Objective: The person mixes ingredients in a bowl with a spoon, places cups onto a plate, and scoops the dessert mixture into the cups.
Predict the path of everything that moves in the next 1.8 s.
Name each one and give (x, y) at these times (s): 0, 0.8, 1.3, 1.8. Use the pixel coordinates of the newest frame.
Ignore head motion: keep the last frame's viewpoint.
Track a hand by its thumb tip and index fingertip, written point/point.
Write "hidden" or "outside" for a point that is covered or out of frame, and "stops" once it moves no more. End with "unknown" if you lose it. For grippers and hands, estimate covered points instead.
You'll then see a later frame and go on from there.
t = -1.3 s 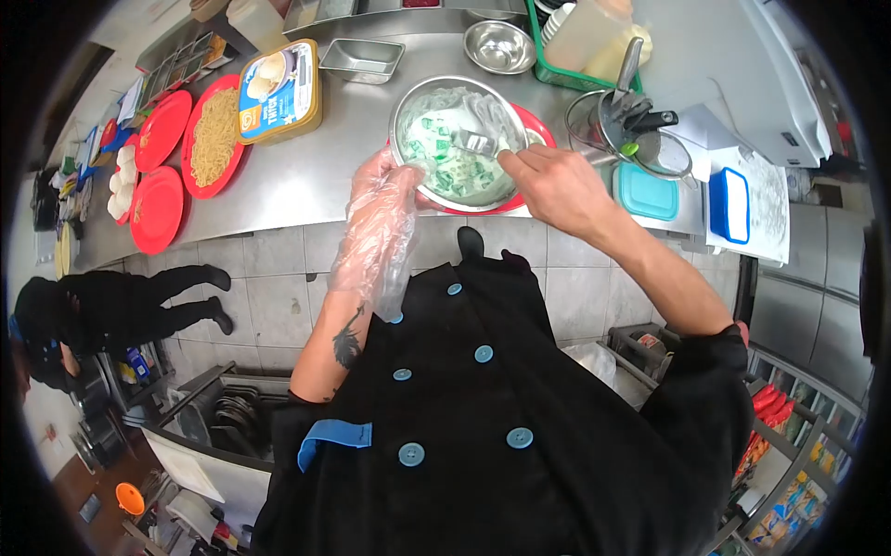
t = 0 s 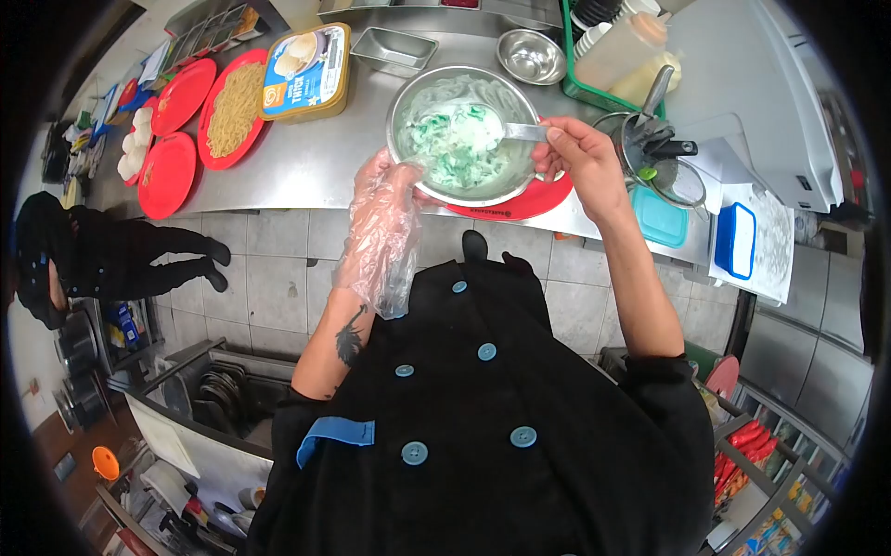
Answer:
large steel mixing bowl: (462, 135) (469, 144) (433, 133) (459, 113)
metal measuring scoop: (496, 129) (502, 132) (528, 107) (525, 122)
left hand: (421, 167)/(424, 150) (428, 174)/(434, 158) (393, 166)/(396, 150) (420, 141)/(423, 127)
right hand: (552, 129)/(535, 128) (565, 133)/(551, 139) (588, 122)/(573, 119) (579, 132)/(565, 133)

